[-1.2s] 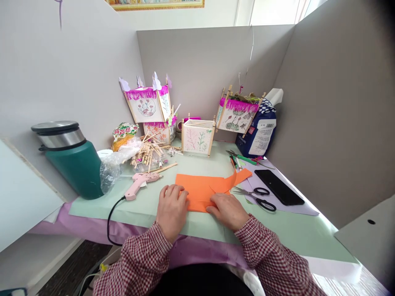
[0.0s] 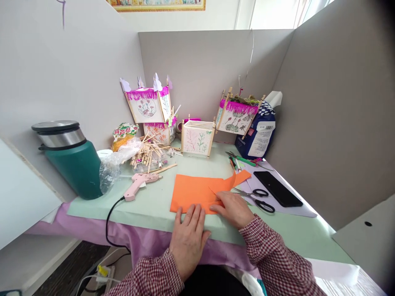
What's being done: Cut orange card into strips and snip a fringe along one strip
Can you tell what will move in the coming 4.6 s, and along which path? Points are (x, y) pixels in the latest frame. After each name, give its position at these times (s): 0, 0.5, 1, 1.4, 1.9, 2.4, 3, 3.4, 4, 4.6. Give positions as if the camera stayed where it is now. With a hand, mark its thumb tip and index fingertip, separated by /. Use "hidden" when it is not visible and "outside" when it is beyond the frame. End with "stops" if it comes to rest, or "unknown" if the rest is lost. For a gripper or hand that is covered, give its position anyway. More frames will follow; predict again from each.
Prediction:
black-handled scissors: (254, 197) (254, 197) (254, 197) (254, 197) (254, 197) (254, 197) (254, 197) (254, 197) (254, 197) (269, 204)
left hand: (210, 229)/(207, 211) (209, 230)/(213, 214) (208, 231)/(207, 211) (191, 231)/(183, 210) (185, 211)/(185, 199) (183, 202)/(183, 205) (203, 230)/(209, 213) (197, 231)/(200, 214) (182, 220)/(185, 209) (211, 212)/(210, 204)
right hand: (213, 205)/(219, 204) (193, 233)/(196, 207) (203, 236)/(213, 207) (212, 236)/(221, 208) (234, 216)/(237, 201) (234, 208)/(236, 213) (205, 230)/(203, 210) (204, 240)/(212, 213) (246, 221)/(245, 212) (274, 211)/(272, 208)

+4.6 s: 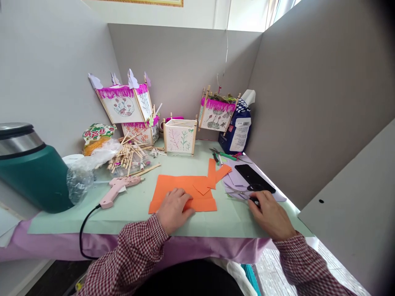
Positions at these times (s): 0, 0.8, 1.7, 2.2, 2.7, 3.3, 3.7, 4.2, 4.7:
black-handled scissors: (247, 195) (232, 215) (232, 219) (224, 218) (218, 218) (216, 218) (220, 213) (214, 213) (206, 214)
left hand: (194, 209)/(193, 201) (200, 204)/(201, 199) (220, 204)/(221, 191) unknown
right hand: (250, 200)/(250, 198) (235, 224)/(236, 221) (235, 228)/(230, 225) (228, 227)/(224, 224) (221, 229)/(217, 224) (218, 227)/(214, 223) (224, 220)/(220, 217) (217, 221)/(213, 217) (210, 223)/(205, 221)

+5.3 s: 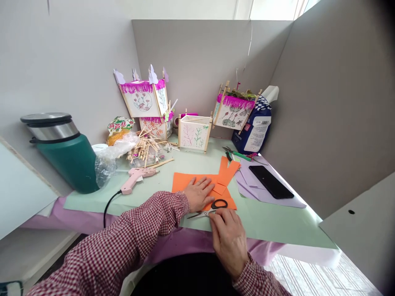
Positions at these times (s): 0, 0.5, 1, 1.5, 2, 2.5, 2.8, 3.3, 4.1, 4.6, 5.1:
orange card sheet: (202, 192) (201, 189) (202, 190) (202, 190) (202, 190) (203, 189) (204, 189) (202, 187) (211, 187) stops
black-handled scissors: (212, 211) (219, 206) (212, 206) (207, 212) (200, 212) (245, 196) (255, 192) (259, 190) stops
single orange card strip: (223, 172) (223, 172) (223, 172) (223, 172) (223, 172) (223, 172) (223, 172) (223, 172) (229, 164) (237, 170) hidden
stack of orange card strips: (228, 175) (228, 175) (228, 175) (228, 175) (228, 175) (228, 175) (228, 175) (228, 175) (238, 168) (241, 169) hidden
right hand: (215, 222)/(210, 220) (223, 212)/(218, 211) (215, 213)/(211, 212) (210, 218)/(206, 219) (204, 219)/(200, 221) (248, 203)/(245, 198) (252, 197)/(257, 192) (231, 192)/(228, 184) (246, 172)/(243, 169) (246, 173)/(242, 169) (238, 176)/(233, 173)

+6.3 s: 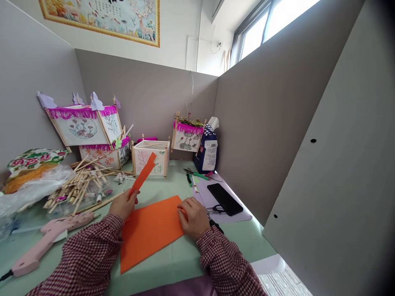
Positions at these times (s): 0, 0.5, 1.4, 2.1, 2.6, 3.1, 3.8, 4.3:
orange card sheet: (153, 228) (153, 228) (152, 226) (197, 180) (180, 182) stops
single orange card strip: (143, 175) (143, 174) (146, 178) (144, 177) (149, 180) (160, 193) (158, 203) (161, 198)
stack of orange card strips: (143, 175) (143, 174) (146, 179) (148, 177) (153, 182) (162, 195) (158, 203) (161, 200)
left hand: (137, 191)/(139, 196) (135, 191)/(138, 196) (138, 192)/(139, 198) (141, 192)/(143, 196) (144, 195)/(147, 200) (151, 201)/(154, 205) (147, 204)/(149, 203) (147, 204)/(149, 192)
right hand: (181, 210)/(179, 209) (214, 220)/(211, 210) (155, 220)/(162, 201) (203, 181)/(202, 175) (192, 177)/(192, 179) (171, 191)/(180, 170) (169, 201)/(170, 197) (171, 199)/(172, 193)

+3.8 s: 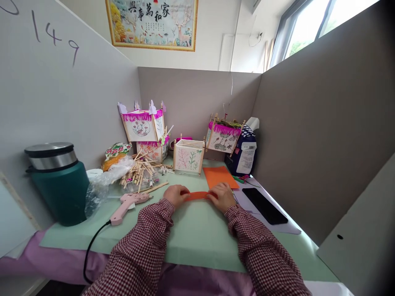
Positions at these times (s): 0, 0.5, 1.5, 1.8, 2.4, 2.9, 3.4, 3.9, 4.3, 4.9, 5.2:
single orange card strip: (197, 196) (200, 192) (200, 190) (203, 191) (205, 186) (202, 194) (208, 186) (193, 176) (209, 187) (205, 191) (205, 195)
stack of orange card strips: (197, 196) (200, 194) (200, 190) (203, 191) (205, 186) (205, 195) (211, 190) (206, 200) stops
left hand: (189, 195)/(189, 194) (188, 195)/(189, 185) (184, 191)/(186, 192) (189, 189)/(188, 187) (199, 193)/(199, 190) (205, 196)/(208, 201) (206, 198)/(207, 199) (192, 182)/(195, 182) (199, 195)/(201, 198) (197, 198)/(198, 199) (196, 198)/(198, 200)
right hand: (207, 195)/(208, 192) (209, 194)/(210, 189) (215, 193)/(212, 191) (219, 187)/(216, 187) (217, 183)/(220, 177) (209, 191)/(209, 194) (213, 186)/(215, 191) (218, 187)/(224, 183) (218, 183)/(218, 184) (214, 185)/(216, 181) (215, 184)/(214, 181)

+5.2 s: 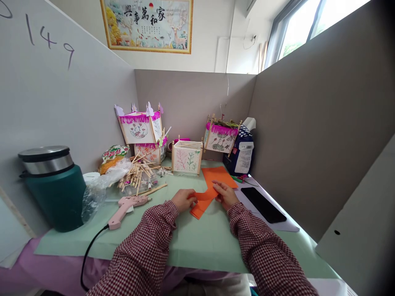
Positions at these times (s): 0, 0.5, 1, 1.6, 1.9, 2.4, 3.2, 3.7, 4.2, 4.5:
single orange card strip: (204, 196) (200, 184) (196, 181) (197, 180) (196, 176) (186, 179) (191, 166) (182, 156) (181, 153) (184, 154)
left hand: (195, 199)/(197, 201) (189, 184)/(185, 185) (183, 181)/(181, 181) (178, 177)/(179, 179) (179, 174)/(179, 174) (180, 174)/(183, 175) (187, 169)/(185, 168) (175, 156)/(173, 157) (180, 153)/(179, 155) (183, 153)/(182, 154)
right hand: (214, 185)/(213, 182) (217, 183)/(220, 181) (219, 182)/(220, 184) (221, 181)/(221, 184) (220, 181)/(222, 182) (212, 186)/(212, 188) (201, 160)/(202, 164) (200, 161)/(201, 161) (206, 152)/(204, 159) (197, 154)/(197, 159)

